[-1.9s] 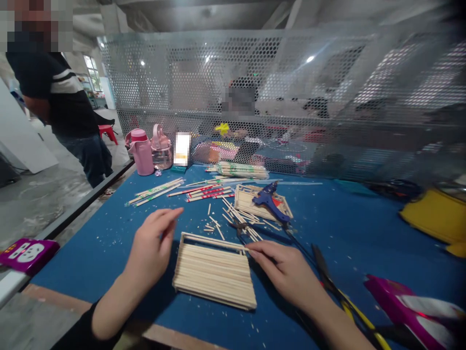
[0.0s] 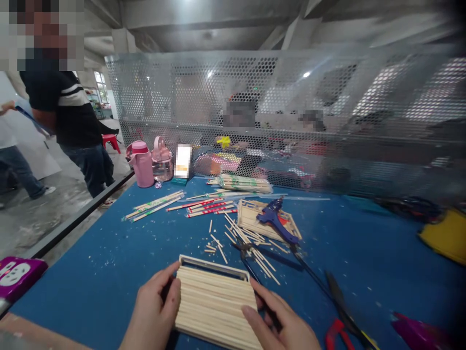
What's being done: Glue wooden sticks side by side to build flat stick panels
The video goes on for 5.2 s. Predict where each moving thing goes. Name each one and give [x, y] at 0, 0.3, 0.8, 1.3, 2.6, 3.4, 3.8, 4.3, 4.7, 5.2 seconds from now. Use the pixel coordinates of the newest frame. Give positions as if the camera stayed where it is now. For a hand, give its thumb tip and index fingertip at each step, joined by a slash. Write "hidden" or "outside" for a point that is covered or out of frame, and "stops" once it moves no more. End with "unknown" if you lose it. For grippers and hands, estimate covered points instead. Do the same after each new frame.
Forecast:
left hand: [178, 280]/[182, 263] [179, 278]/[182, 261] [177, 279]/[185, 261] [177, 281]/[183, 263] [176, 275]/[182, 253] [226, 306]/[215, 273] [224, 307]/[215, 275] [218, 305]/[215, 279] [221, 314]/[219, 285] [220, 313]/[219, 284]

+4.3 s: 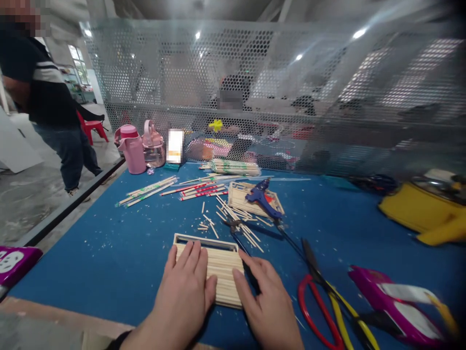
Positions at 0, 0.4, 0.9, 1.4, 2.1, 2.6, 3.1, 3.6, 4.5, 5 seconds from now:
blue hot glue gun: [262, 197] [262, 197] [262, 197] [262, 197] [262, 197] [262, 197] [262, 194] [266, 197] [277, 203] [296, 240]
left hand: [212, 272]/[208, 251] [214, 278]/[212, 255] [213, 277]/[212, 255] [213, 278]/[210, 255] [212, 278]/[211, 255] [215, 278]/[211, 255] [217, 279]/[213, 259] [215, 278]/[212, 257] [202, 253]/[200, 264] [192, 234]/[204, 242]
right hand: [238, 268]/[236, 251] [237, 267]/[235, 251] [237, 267]/[235, 252] [238, 267]/[238, 253] [238, 269]/[235, 252] [238, 267]/[235, 252] [259, 212]/[255, 206] unknown

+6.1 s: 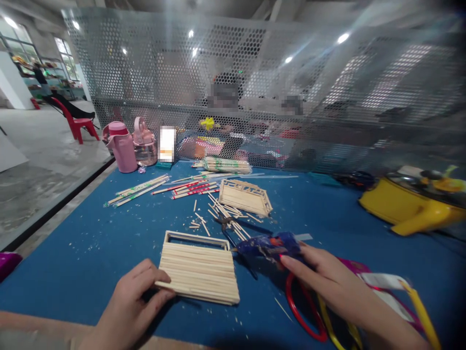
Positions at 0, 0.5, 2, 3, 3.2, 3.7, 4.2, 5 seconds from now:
blue hot glue gun: [274, 247] [273, 245] [191, 228] [192, 226] [197, 227] [257, 193] [249, 206] [255, 211]
thin wooden stick: [174, 287] [173, 287] [176, 285] [178, 282] [178, 282] [175, 285] [177, 261] [207, 245]
left hand: [169, 289]/[169, 286] [170, 288]/[170, 285] [170, 285]/[171, 284] [173, 284]/[172, 282] [172, 285]/[172, 282] [167, 287]/[172, 287] [158, 271]/[169, 263] [195, 240]/[198, 250]
right hand: [277, 253]/[281, 268] [275, 250]/[277, 265] [193, 228]/[185, 229] [195, 227]/[191, 231] [201, 228]/[198, 232] [263, 196]/[259, 187] [258, 209]/[252, 204] unknown

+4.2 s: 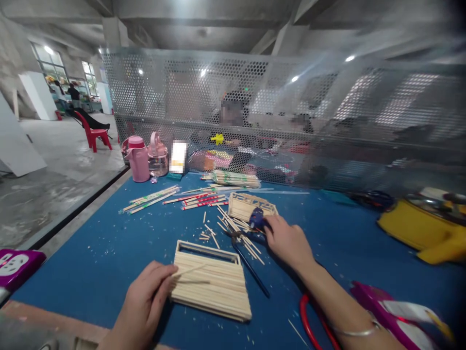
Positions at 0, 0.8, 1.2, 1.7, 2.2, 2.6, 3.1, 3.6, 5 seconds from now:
thin wooden stick: [189, 270] [218, 257] [218, 260] [217, 261] hidden hidden hidden hidden hidden
left hand: [171, 279]/[181, 272] [206, 251]/[208, 262] [204, 252]/[206, 266] [202, 255]/[201, 269] [164, 258]/[163, 237] [177, 267]/[173, 242] [177, 268]/[178, 247] stops

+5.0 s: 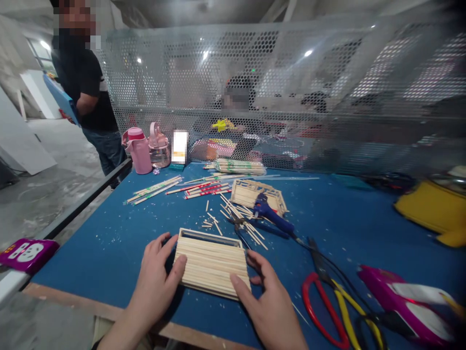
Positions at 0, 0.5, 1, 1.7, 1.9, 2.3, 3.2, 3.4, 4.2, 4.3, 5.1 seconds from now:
left hand: [179, 254]/[179, 236] [180, 254]/[179, 237] [175, 249]/[169, 225] [189, 220]/[186, 225] [204, 226]/[208, 230] [228, 306]/[234, 259] [224, 300]/[229, 259] [225, 300]/[229, 257] [219, 264]/[224, 255] [218, 264]/[224, 255] [222, 278]/[227, 250]
right hand: [238, 269]/[248, 251] [212, 269]/[205, 247] [213, 270]/[204, 248] [214, 272]/[205, 247] [241, 258]/[232, 231] [266, 216]/[260, 210] [266, 226]/[272, 209] [266, 222]/[274, 210] [273, 213]/[270, 209] [271, 214]/[269, 209] [273, 212]/[274, 208]

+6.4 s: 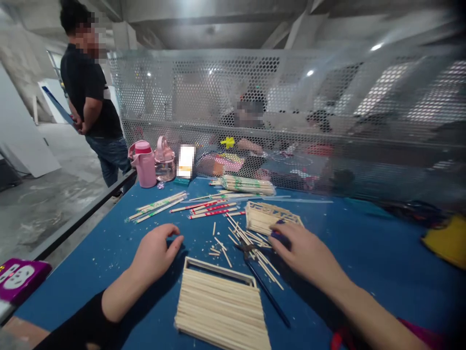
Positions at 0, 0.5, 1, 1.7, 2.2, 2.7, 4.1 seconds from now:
short wooden stick: hidden hidden hidden [214, 220] [241, 212] [261, 270] [187, 192]
left hand: [179, 236]/[179, 235] [183, 246]/[186, 250] [187, 249]/[188, 250] [187, 247]/[190, 245] [187, 247]/[190, 246] [188, 249]/[192, 249] [179, 236]/[184, 233]
right hand: [270, 234]/[269, 229] [225, 216]/[225, 210] [219, 203]/[220, 199] [214, 224]/[214, 218] [241, 222]/[246, 227] [264, 280]/[269, 290] [192, 200]/[194, 204]

